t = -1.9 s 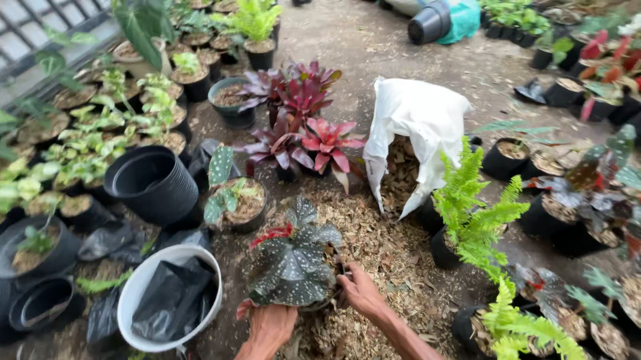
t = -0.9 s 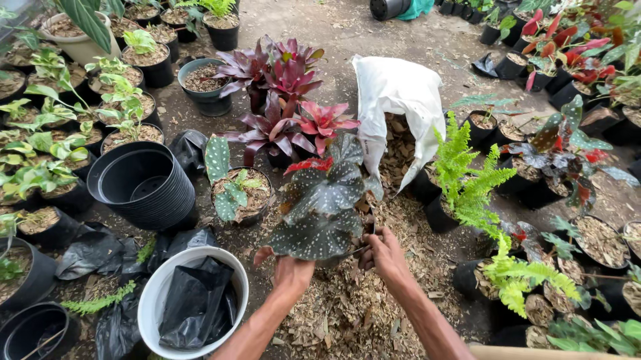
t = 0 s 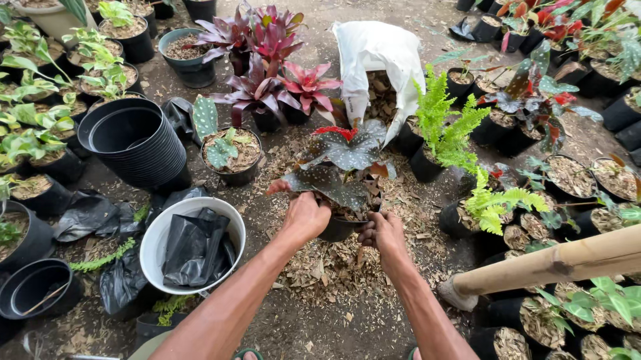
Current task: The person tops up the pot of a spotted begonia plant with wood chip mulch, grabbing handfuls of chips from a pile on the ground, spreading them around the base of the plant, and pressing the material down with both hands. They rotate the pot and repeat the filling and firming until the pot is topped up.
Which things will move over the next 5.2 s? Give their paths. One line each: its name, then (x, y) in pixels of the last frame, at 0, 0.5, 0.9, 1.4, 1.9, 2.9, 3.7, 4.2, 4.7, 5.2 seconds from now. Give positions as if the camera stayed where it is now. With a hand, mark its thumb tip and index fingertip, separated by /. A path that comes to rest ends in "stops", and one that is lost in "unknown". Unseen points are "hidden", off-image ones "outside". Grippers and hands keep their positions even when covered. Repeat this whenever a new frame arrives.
spotted begonia in black pot: (340, 188) (355, 172) (372, 167) (341, 170) (332, 169) (305, 179) (328, 203) (338, 208) stops
left hand: (325, 201)/(319, 198) (330, 186)/(326, 179) (351, 184)/(347, 175) (314, 177)/(311, 177) (308, 186)/(312, 192) (276, 197)/(278, 199) (302, 219)/(302, 223) (321, 220)/(313, 223) (325, 211)/(318, 211) (318, 212)/(304, 204)
right hand: (376, 214)/(369, 216) (381, 200)/(376, 203) (399, 198)/(390, 202) (393, 194)/(375, 200) (350, 225)/(342, 203) (340, 221)/(346, 204) (366, 231)/(369, 224) (359, 236)/(362, 227) (345, 242)/(344, 245) (354, 231)/(361, 232)

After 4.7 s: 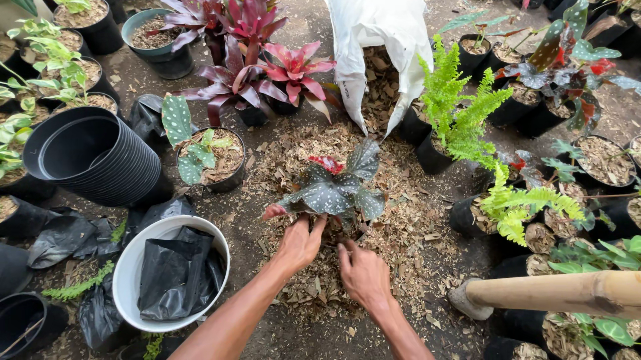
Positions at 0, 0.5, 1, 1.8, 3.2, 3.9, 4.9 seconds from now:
left hand: (322, 216)/(315, 212) (315, 216)/(300, 205) (315, 218)/(305, 208) (314, 226)/(309, 230) (326, 231)/(314, 229) (332, 231)/(322, 215) (330, 237)/(317, 229)
right hand: (345, 246)/(345, 248) (356, 233)/(364, 232) (359, 216)/(365, 214) (355, 251)/(381, 240) (374, 202)/(366, 205) (368, 210)/(373, 211) (360, 203)/(358, 203)

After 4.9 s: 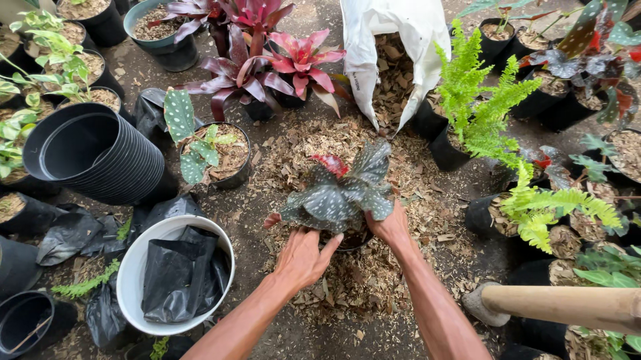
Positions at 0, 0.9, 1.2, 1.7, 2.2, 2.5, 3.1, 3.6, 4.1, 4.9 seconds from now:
left hand: (338, 237)/(324, 228) (317, 252)/(313, 256) (314, 249)/(318, 247) (314, 257)/(311, 261) (335, 254)/(332, 224) (336, 261)/(327, 235) (338, 253)/(325, 244) (330, 242)/(319, 228) (335, 246)/(319, 242) (337, 248)/(323, 241)
right hand: (369, 201)/(368, 201) (373, 240)/(365, 233) (364, 254)/(357, 242) (351, 248)/(361, 241) (392, 219)/(387, 216) (363, 238)/(384, 215) (360, 243)/(383, 218) (430, 232)/(416, 226) (411, 212)/(400, 210) (397, 240)/(394, 238)

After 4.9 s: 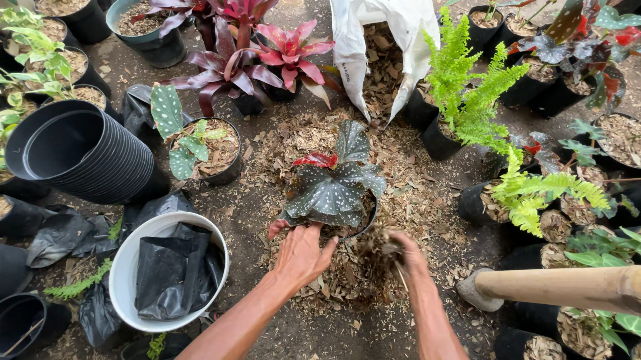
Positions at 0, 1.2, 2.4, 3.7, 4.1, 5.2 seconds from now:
left hand: (332, 240)/(317, 234) (321, 240)/(323, 212) (336, 252)/(331, 226) (332, 246)/(326, 235) (323, 240)/(330, 213) (331, 247)/(335, 224)
right hand: (392, 230)/(389, 229) (373, 234)/(365, 213) (375, 204)/(390, 193) (399, 223)/(397, 217) (369, 218)/(361, 211) (364, 214)/(371, 210)

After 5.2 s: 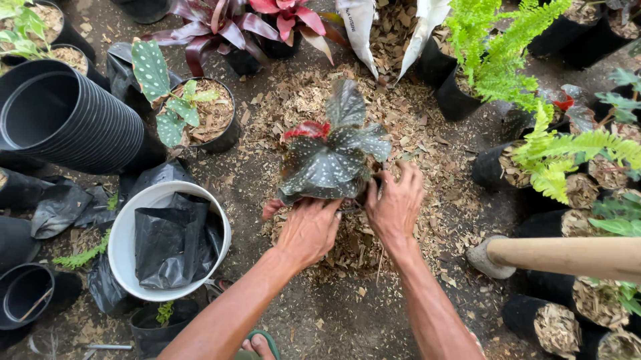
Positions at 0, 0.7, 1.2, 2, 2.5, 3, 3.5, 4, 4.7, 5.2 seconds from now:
spotted begonia in black pot: (332, 162) (326, 171) (342, 165) (349, 168) (341, 185) (339, 186) (338, 191) (340, 185) stops
left hand: (335, 216)/(340, 191) (350, 225)/(336, 203) (330, 213)/(314, 193) (318, 215)/(291, 193) (303, 213)/(297, 198) (296, 188)/(290, 162) (289, 201)/(281, 185) (308, 168)/(282, 148) (373, 251)/(367, 212) (364, 245)/(356, 207)
right hand: (370, 181)/(379, 176) (373, 176)/(377, 156) (361, 204)/(365, 198) (338, 225)/(351, 213) (389, 227)/(390, 219) (370, 205)/(372, 196) (394, 190)/(430, 176) (409, 170)/(414, 165) (418, 182)/(415, 177) (389, 177)/(381, 168)

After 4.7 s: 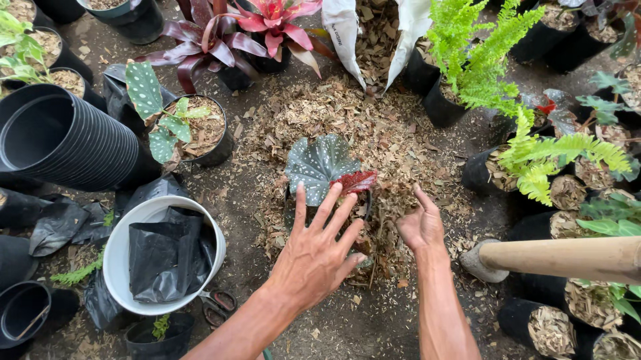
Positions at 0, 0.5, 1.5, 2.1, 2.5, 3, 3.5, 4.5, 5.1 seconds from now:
handful of wood chips: hidden hidden hidden hidden (385, 213) (409, 217) (406, 214) hidden hidden
left hand: (364, 259)/(357, 220) (355, 253)/(346, 216) (343, 241)/(339, 212) (343, 240)/(341, 209) (345, 239)/(341, 208) stops
right hand: (410, 188)/(407, 183) (380, 185)/(372, 176) (380, 173)/(377, 172) (388, 211)/(391, 192) (372, 216)/(386, 199) (410, 195)/(407, 197) (403, 189)/(399, 182) (356, 211)/(365, 214) (353, 183)/(357, 183)

